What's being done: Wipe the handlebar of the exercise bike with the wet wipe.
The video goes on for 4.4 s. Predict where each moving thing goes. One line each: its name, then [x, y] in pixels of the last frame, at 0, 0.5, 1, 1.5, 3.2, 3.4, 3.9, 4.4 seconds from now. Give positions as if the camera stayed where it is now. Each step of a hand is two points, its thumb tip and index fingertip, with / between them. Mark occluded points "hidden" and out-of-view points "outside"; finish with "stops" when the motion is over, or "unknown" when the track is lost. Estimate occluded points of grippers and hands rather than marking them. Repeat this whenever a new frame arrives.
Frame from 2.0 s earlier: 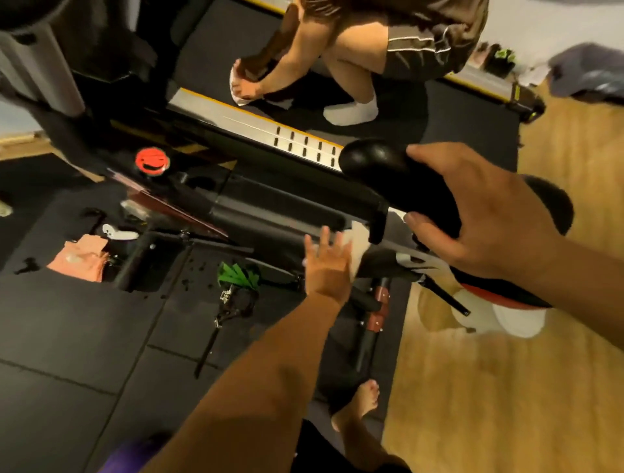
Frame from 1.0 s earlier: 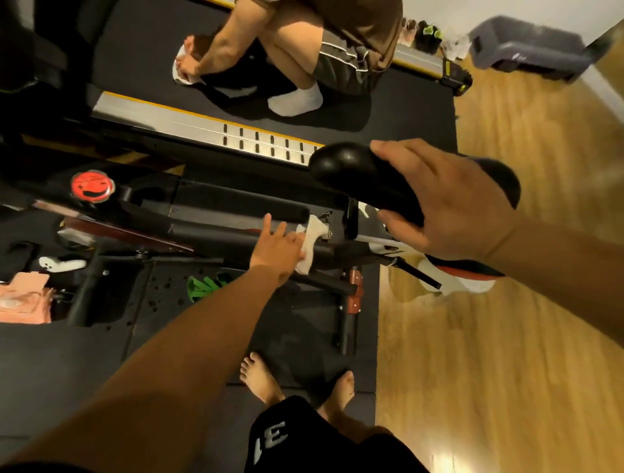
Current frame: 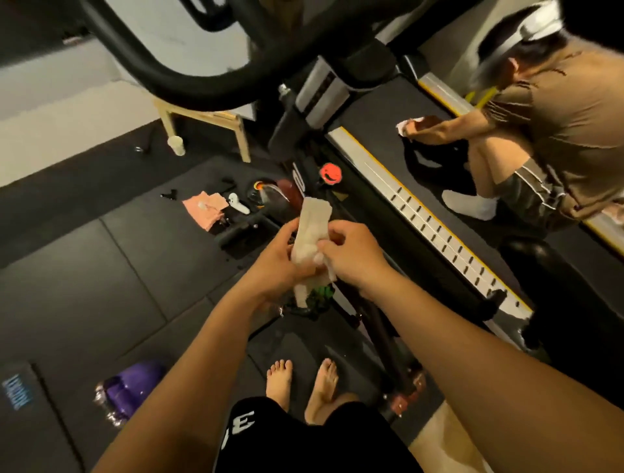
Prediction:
white wet wipe: [312, 244] [267, 241] [234, 94] [184, 97] [305, 76] [309, 50] [310, 26] [270, 53]
left hand: [328, 270]/[315, 227] [260, 243]/[245, 228] [190, 97]/[143, 53] [123, 79]/[130, 80] [288, 135]/[288, 141] [264, 76]/[278, 68] outside/[312, 13] outside
right hand: [319, 240]/[315, 237] [278, 230]/[280, 229] [257, 32]/[259, 41] [174, 60]/[173, 62] [315, 46]/[312, 23] outside outside outside/[295, 69]

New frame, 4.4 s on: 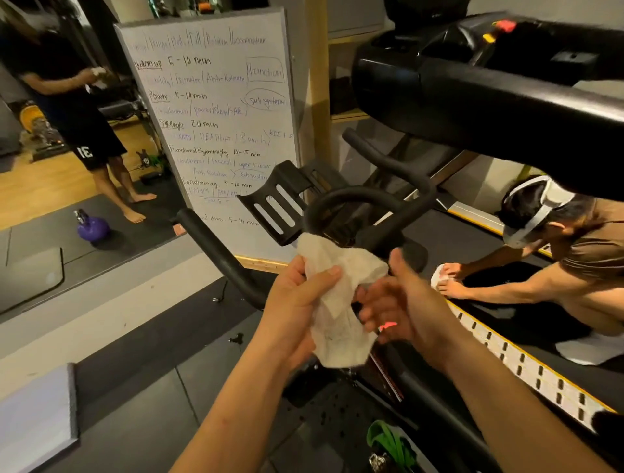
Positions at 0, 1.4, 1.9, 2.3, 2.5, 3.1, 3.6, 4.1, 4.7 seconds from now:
white wet wipe: [341, 297] [328, 293] [316, 290] [321, 302] [347, 320] [352, 330] [387, 274] [383, 272] [395, 249]
left hand: [342, 272]/[343, 253] [298, 262]/[313, 267] [291, 262]/[305, 268] [290, 263]/[303, 270] [331, 289]/[302, 234] [319, 299]/[329, 298] [332, 280]/[334, 286] [354, 291]/[344, 240] [354, 284]/[346, 233]
right hand: [386, 249]/[358, 300] [378, 274]/[359, 281] [389, 278]/[366, 290] [350, 266]/[343, 265] [362, 253]/[366, 252] [384, 283]/[377, 287] [405, 229]/[405, 234] [399, 256]/[400, 250] [400, 247]/[405, 249]

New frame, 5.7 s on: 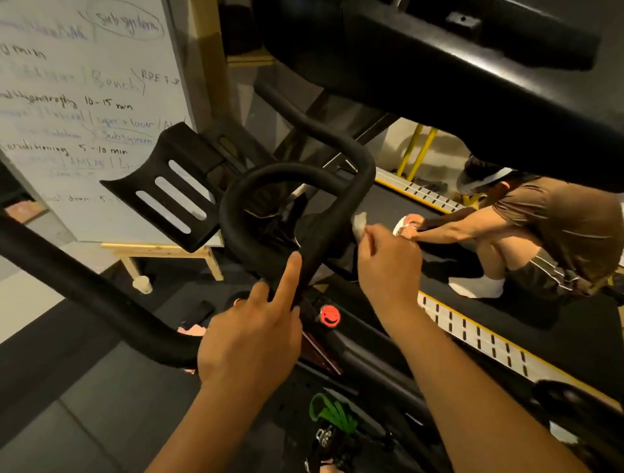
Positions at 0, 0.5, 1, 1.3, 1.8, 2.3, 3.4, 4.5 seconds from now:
white wet wipe: [360, 227] [355, 236] [359, 220] [335, 229] [321, 202] [32, 274] [156, 347] [217, 329]
left hand: [314, 303]/[298, 244] [303, 312]/[287, 256] [301, 311]/[287, 256] [305, 262]/[294, 227] [270, 250]/[281, 221] outside/[3, 270] [141, 361]/[161, 382] [189, 366]/[203, 360]
right hand: [365, 235]/[361, 234] [362, 251]/[355, 242] [366, 228]/[360, 243] [343, 208]/[333, 193] [294, 245]/[306, 250] [38, 266]/[15, 256] [173, 328]/[179, 333] [228, 319]/[200, 318]

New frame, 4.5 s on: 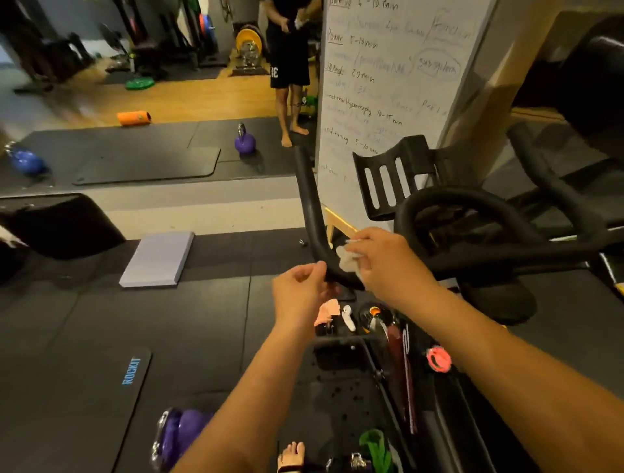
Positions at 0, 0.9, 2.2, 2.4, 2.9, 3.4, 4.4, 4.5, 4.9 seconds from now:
white wet wipe: [349, 259] [345, 281] [580, 228] [566, 231] [523, 188] [577, 221] [326, 360] [292, 379] hidden
left hand: [322, 267]/[330, 272] [294, 260]/[293, 251] [543, 233]/[542, 215] [548, 264]/[547, 212] [533, 265]/[539, 219] [535, 266]/[535, 224] [389, 253]/[405, 248] [400, 275]/[417, 278] unknown
right hand: [359, 258]/[345, 247] [370, 296]/[349, 279] [605, 247]/[612, 239] [591, 201]/[596, 206] [528, 183]/[542, 163] [612, 230]/[603, 218] unknown

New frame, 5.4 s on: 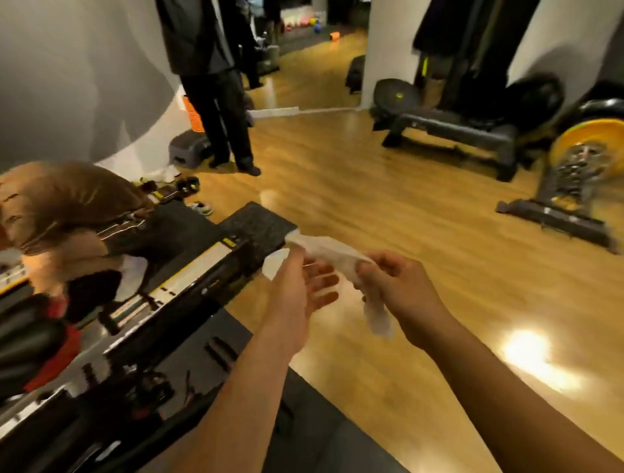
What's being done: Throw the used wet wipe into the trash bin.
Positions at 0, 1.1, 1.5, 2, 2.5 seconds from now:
white wet wipe: [346, 265] [434, 161] [364, 127] [286, 157] [282, 209]
left hand: [303, 242]/[327, 256] [420, 154]/[422, 141] [348, 126]/[357, 119] [282, 163]/[279, 161] [277, 209]/[272, 211]
right hand: [359, 262]/[351, 263] [457, 157]/[450, 146] [363, 125]/[359, 128] [286, 157]/[287, 152] [279, 205]/[276, 208]

